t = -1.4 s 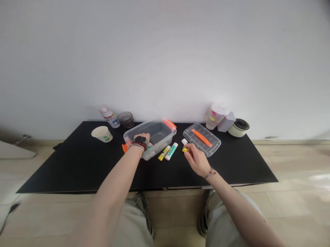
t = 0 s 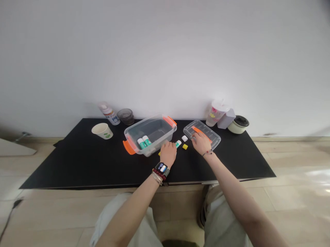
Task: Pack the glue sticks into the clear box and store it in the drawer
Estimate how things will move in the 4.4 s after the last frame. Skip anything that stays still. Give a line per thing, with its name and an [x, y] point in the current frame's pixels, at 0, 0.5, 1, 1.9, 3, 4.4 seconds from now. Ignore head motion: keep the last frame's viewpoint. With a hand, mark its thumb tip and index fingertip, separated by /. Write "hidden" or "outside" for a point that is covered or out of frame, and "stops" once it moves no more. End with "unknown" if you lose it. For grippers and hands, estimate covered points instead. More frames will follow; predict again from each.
green and white glue stick: [177, 145] [174, 150] [170, 151] [176, 164] [179, 167] [179, 161]
white glue stick cap: [185, 138] [184, 137] [183, 136] [185, 156] hidden hidden
left hand: [176, 150]/[175, 147] [177, 150]/[177, 149] [178, 151]/[175, 153] [183, 162]/[181, 165] [186, 162]/[186, 167] [182, 162]/[180, 161]
right hand: [193, 139]/[192, 137] [185, 141]/[182, 137] [185, 136]/[183, 134] [186, 158]/[183, 154] [184, 152]/[186, 159] [181, 149]/[182, 155]

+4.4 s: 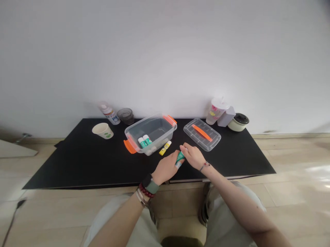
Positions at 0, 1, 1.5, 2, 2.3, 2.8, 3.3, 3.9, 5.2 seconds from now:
green and white glue stick: [179, 159] [154, 121] [156, 135] [155, 138] [154, 138] stops
white glue stick cap: hidden [152, 111] hidden hidden hidden [150, 134] stops
yellow glue stick: [165, 148] [165, 148] [165, 148] [165, 148] [165, 148] [168, 144] [173, 148] [178, 150] [183, 155]
left hand: [183, 160]/[181, 159] [157, 121]/[152, 108] [159, 137]/[159, 134] [159, 138]/[158, 135] [162, 128]/[163, 122] [168, 150]/[170, 145] [171, 152]/[172, 143] [180, 154]/[181, 146] [187, 155]/[184, 159]
right hand: [181, 147]/[182, 152] [186, 143]/[182, 146] [185, 145]/[182, 146] [186, 144]/[183, 145] [188, 140]/[188, 142] [189, 141]/[189, 141] [187, 148]/[184, 146] [182, 141]/[183, 138] [185, 142]/[187, 148]

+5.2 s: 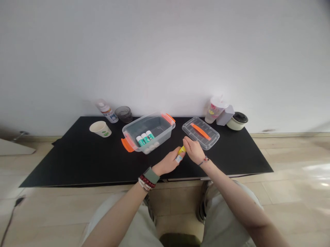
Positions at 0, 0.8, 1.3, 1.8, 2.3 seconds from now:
left hand: [185, 153]/[182, 158] [185, 155]/[183, 157] [183, 154]/[180, 154] [182, 152]/[183, 148] [181, 152]/[178, 146]

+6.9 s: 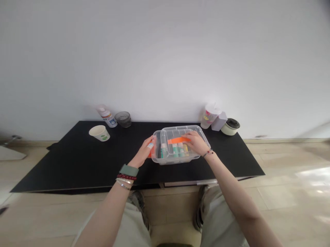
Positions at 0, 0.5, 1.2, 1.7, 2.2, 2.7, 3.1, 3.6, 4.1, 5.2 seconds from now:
clear lid with orange handle: [183, 141] [177, 142] [177, 143] [177, 143] [177, 143] [177, 140] stops
white cabinet drawer: [192, 183] [192, 183] [192, 183] [192, 183] [192, 183] [192, 183] [192, 183] [192, 183] [205, 184] [207, 196]
left hand: [156, 141]/[155, 136] [155, 136]/[160, 136] [157, 138]/[155, 131] [157, 137]/[158, 131] [156, 140]/[156, 139] [161, 140]/[157, 133] [160, 140]/[156, 132] [160, 140]/[155, 131] [169, 155]/[173, 144] [183, 202]/[189, 193]
right hand: [183, 141]/[179, 137] [176, 142]/[172, 140] [189, 136]/[188, 129] [189, 136]/[189, 130] unknown

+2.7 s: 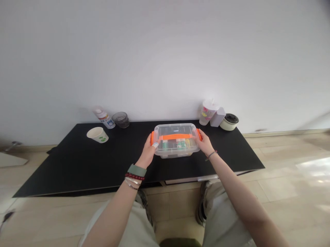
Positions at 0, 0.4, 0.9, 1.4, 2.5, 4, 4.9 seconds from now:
clear box with orange latches: [176, 142] [176, 141] [176, 142] [177, 141] [177, 141] [211, 200] [194, 199]
clear lid with orange handle: [176, 138] [176, 137] [175, 137] [177, 136] [177, 136] [210, 193] [194, 197]
white cabinet drawer: [194, 180] [194, 180] [194, 180] [205, 180] [208, 193] [219, 229] [220, 234]
left hand: [159, 139]/[155, 132] [158, 139]/[154, 131] [158, 139]/[153, 130] [167, 153]/[171, 142] [184, 198]/[189, 189] [185, 237]/[188, 224] [176, 238]/[177, 235]
right hand: [193, 136]/[197, 128] [194, 136]/[196, 128] [194, 135]/[194, 129] [193, 168]/[194, 176] [197, 202]/[201, 204] [210, 195]/[202, 188] [195, 200]/[189, 195]

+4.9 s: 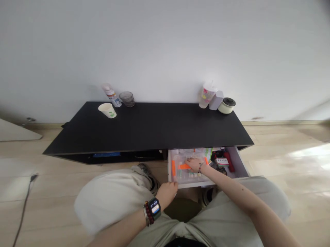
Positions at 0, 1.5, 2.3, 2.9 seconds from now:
white cabinet drawer: [208, 182] [209, 151] [203, 148] [203, 148]
left hand: [174, 191]/[175, 190] [175, 156]/[177, 142] [173, 148]/[177, 140] [168, 138]/[177, 133]
right hand: [191, 168]/[186, 165] [189, 156]/[185, 142] [189, 147]/[184, 140] [196, 146]/[185, 144]

